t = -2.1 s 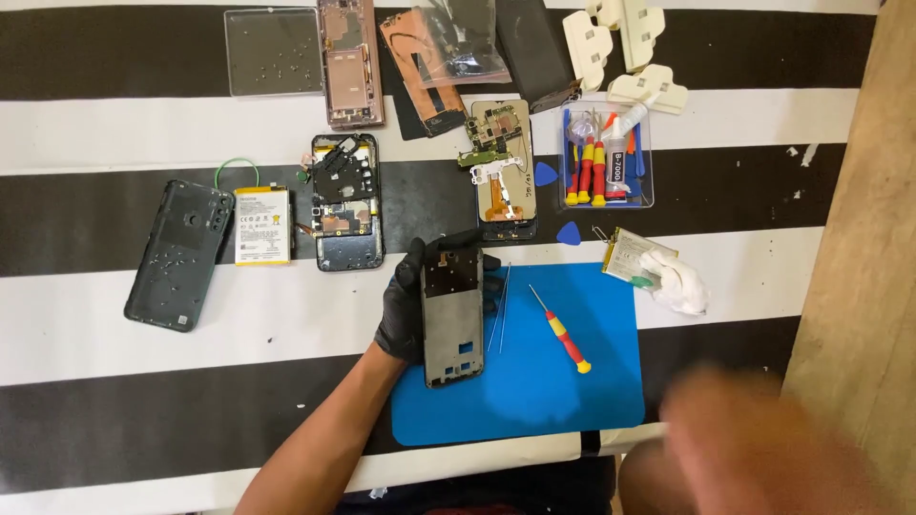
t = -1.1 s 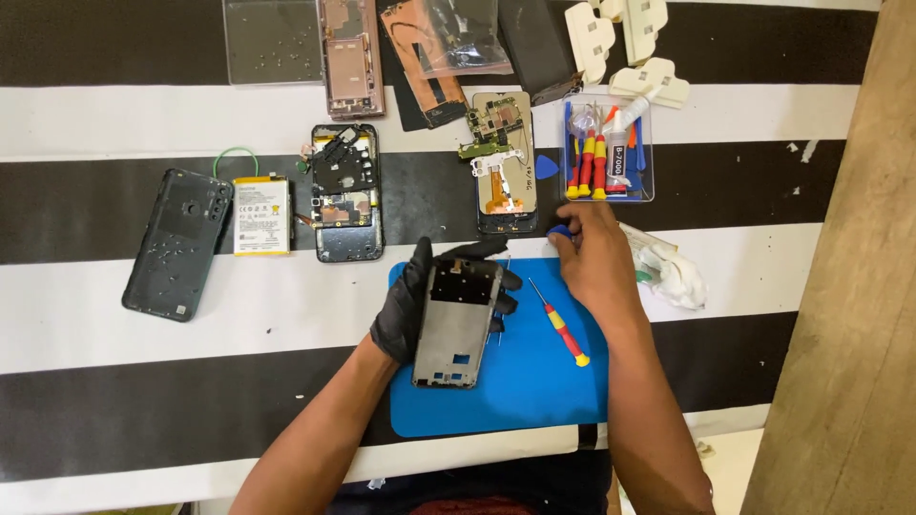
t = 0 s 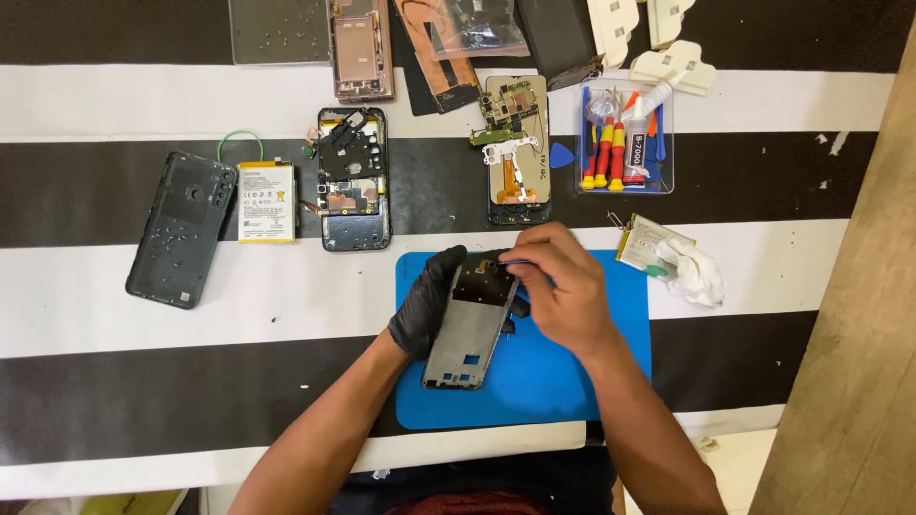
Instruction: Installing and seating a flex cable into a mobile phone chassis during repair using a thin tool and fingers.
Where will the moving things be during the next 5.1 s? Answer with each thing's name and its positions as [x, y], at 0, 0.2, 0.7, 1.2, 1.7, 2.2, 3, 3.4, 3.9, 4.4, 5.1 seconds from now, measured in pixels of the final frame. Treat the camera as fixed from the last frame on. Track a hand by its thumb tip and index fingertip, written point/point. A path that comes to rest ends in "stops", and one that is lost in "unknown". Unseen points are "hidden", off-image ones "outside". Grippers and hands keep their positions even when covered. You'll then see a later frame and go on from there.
blue triangular pry pick: [512, 262] [511, 255] [500, 257] [495, 258] [493, 257] [490, 258] [493, 254] [492, 256] [482, 258] [483, 257] [526, 233]
left hand: [455, 271]/[469, 251] [460, 273]/[472, 250] [465, 275]/[480, 255] [472, 274]/[491, 259] [475, 274]/[494, 257] [467, 259]/[500, 260] [477, 251]/[504, 260] [481, 275]/[507, 263] [450, 238]/[482, 249] [456, 242]/[487, 245] [451, 261]/[461, 237]
right hand: [516, 253]/[505, 258] [505, 249]/[496, 256] [494, 250]/[492, 258] [493, 252]/[490, 260] [492, 250]/[488, 259] [488, 251]/[483, 257] [494, 247]/[486, 251] [493, 248]/[482, 251] [486, 250]/[475, 255] [483, 248]/[471, 255] [529, 234]/[529, 211]

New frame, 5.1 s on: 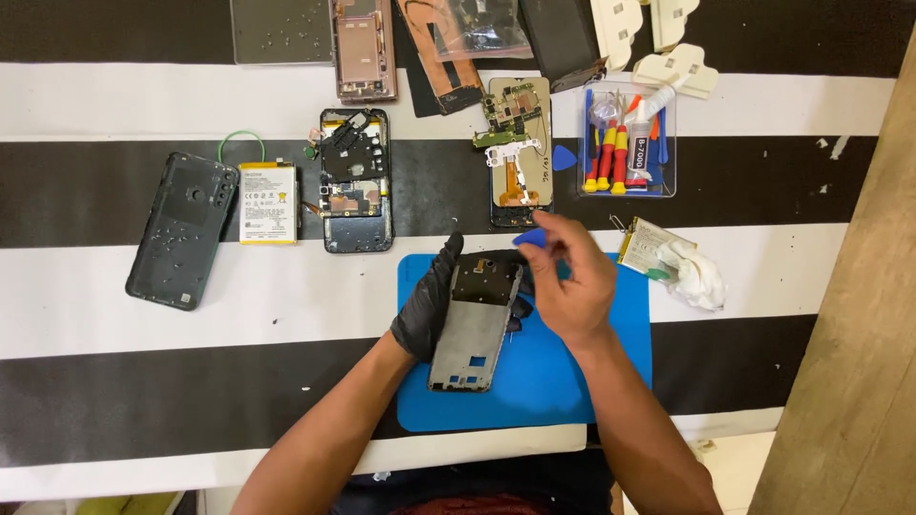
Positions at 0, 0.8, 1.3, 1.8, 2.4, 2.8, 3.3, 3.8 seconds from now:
grey and black phone chassis: [475, 323] [444, 293] [448, 301] [468, 329] [467, 332] [468, 332] [469, 331] hidden
blue triangular pry pick: [531, 239] [561, 223] stops
metal tweezers: hidden [509, 298] [527, 281] [560, 275] [556, 285] stops
left hand: [454, 265]/[464, 240] [431, 224]/[483, 221] [432, 218]/[484, 221] [444, 278]/[459, 256] [456, 286]/[467, 257] [459, 283]/[470, 255] [461, 283]/[474, 258] unknown
right hand: [534, 239]/[534, 217] [561, 260]/[558, 252] [520, 302]/[536, 307] [528, 273]/[534, 265] [532, 280]/[517, 266] stops

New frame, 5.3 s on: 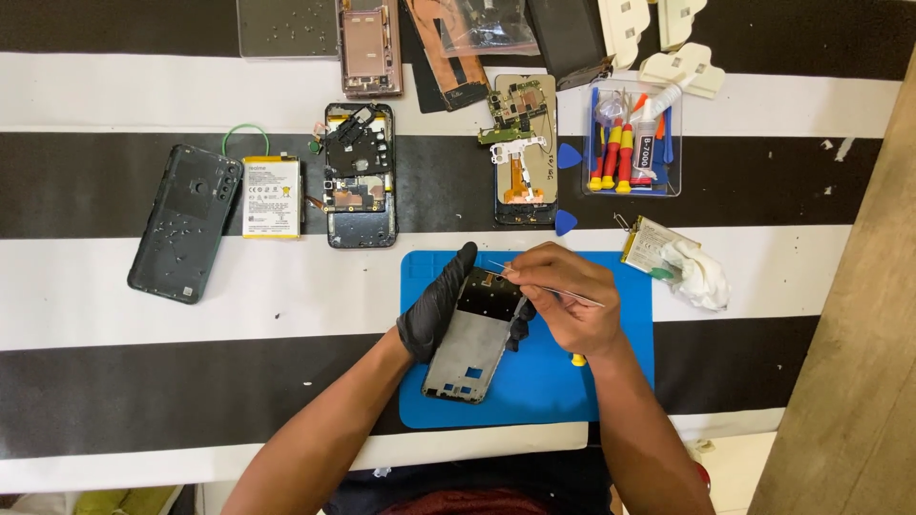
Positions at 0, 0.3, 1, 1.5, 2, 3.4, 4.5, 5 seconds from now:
left hand: [482, 275]/[516, 286] [470, 270]/[514, 277] [474, 269]/[509, 269] [478, 265]/[501, 260] [479, 275]/[499, 265] [468, 266]/[500, 263] [471, 277]/[502, 268] [471, 267]/[497, 260]
right hand: [524, 281]/[509, 276] [522, 282]/[508, 281] [519, 282]/[503, 284] [515, 277]/[500, 276] [522, 279]/[512, 280] [527, 282]/[519, 269] [517, 270]/[514, 265] [508, 267]/[503, 264]

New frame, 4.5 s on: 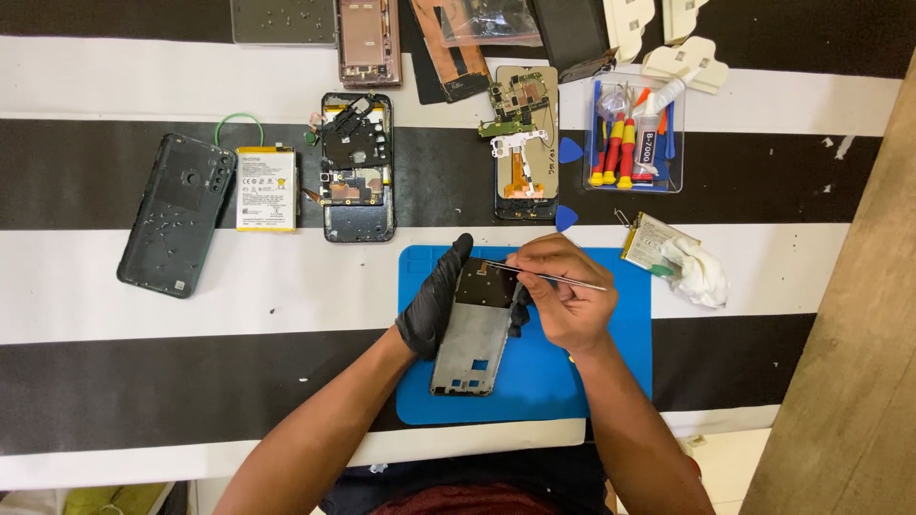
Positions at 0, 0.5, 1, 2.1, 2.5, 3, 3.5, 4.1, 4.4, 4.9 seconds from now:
left hand: [471, 273]/[502, 264] [471, 263]/[497, 256] [476, 250]/[511, 276] [479, 261]/[516, 282] [495, 275]/[529, 285] [490, 270]/[525, 286] [487, 257]/[519, 278] stops

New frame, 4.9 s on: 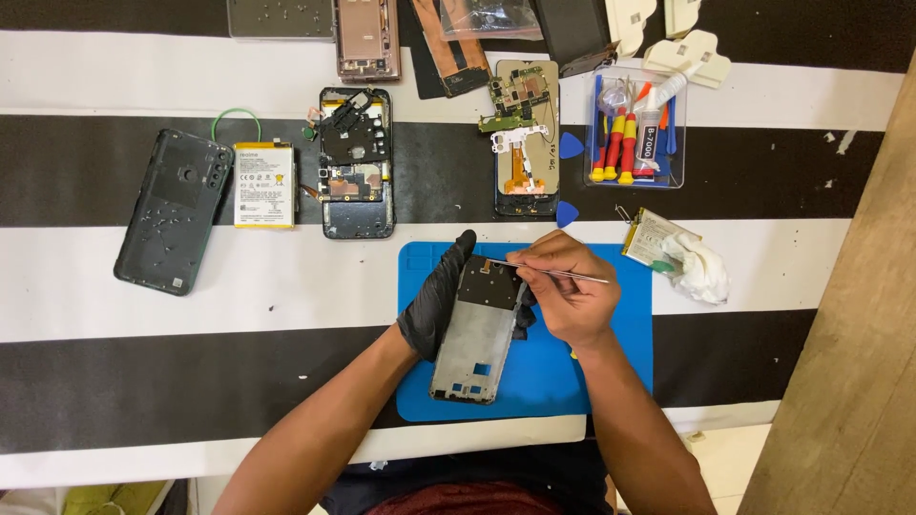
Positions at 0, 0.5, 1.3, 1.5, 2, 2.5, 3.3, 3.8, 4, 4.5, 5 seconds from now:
grey and black phone chassis: [475, 328] [475, 328] [475, 328] [475, 328] [475, 328] [475, 328] [474, 330] [476, 330] [473, 340] [471, 349] [472, 350]
metal tweezers: [550, 270] [549, 270] [548, 268] [550, 266] [549, 269] [550, 270] [546, 270] [553, 261] [552, 249] stops
left hand: [484, 258]/[519, 273] [481, 256]/[518, 272] [475, 259]/[509, 267] [471, 266]/[500, 262] [477, 260]/[507, 266] [474, 252]/[505, 265] [471, 241]/[504, 268] [475, 254]/[504, 260] [474, 250]/[503, 254] [470, 242]/[503, 249] [467, 238]/[503, 245]

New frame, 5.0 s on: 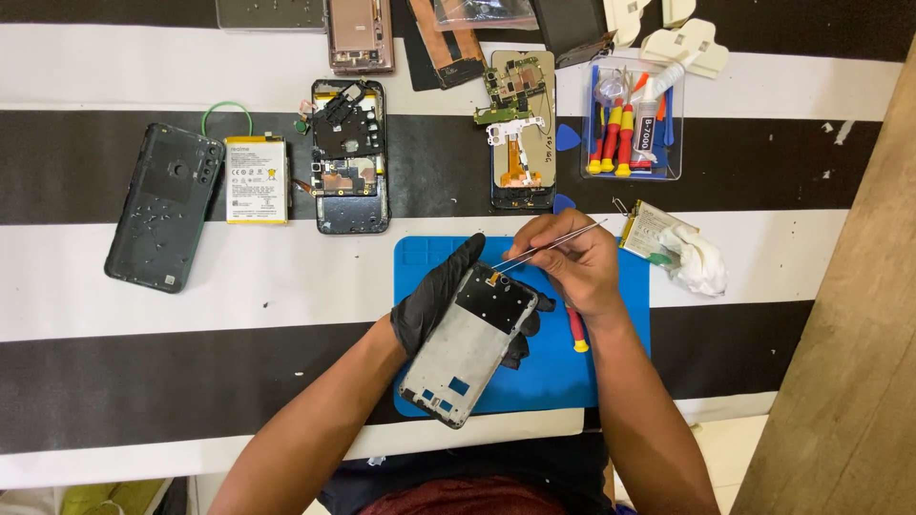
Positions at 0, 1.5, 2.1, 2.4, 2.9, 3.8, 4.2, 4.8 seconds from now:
grey and black phone chassis: [469, 345] [465, 310] [453, 286] [456, 288] [457, 289] [460, 291] [464, 288] [486, 305]
blue triangular pry pick: [563, 205] [563, 205] [563, 205] [563, 205] [573, 222] [557, 228] [571, 206] [478, 232]
metal tweezers: [550, 245] [599, 210] [529, 267] [537, 252] [530, 245] stops
left hand: [463, 232]/[499, 238] [447, 209]/[494, 219] [424, 190]/[479, 204] [429, 188]/[486, 206] [424, 197]/[482, 209] [441, 198]/[493, 208] [448, 195]/[500, 215] [434, 215]/[478, 217]
right hand: [532, 252]/[540, 248] [574, 210]/[585, 197] [521, 249]/[534, 273] [552, 248]/[562, 270] [576, 236]/[582, 210] [550, 234]/[557, 210] [562, 214]/[577, 200] [483, 242]/[486, 231]

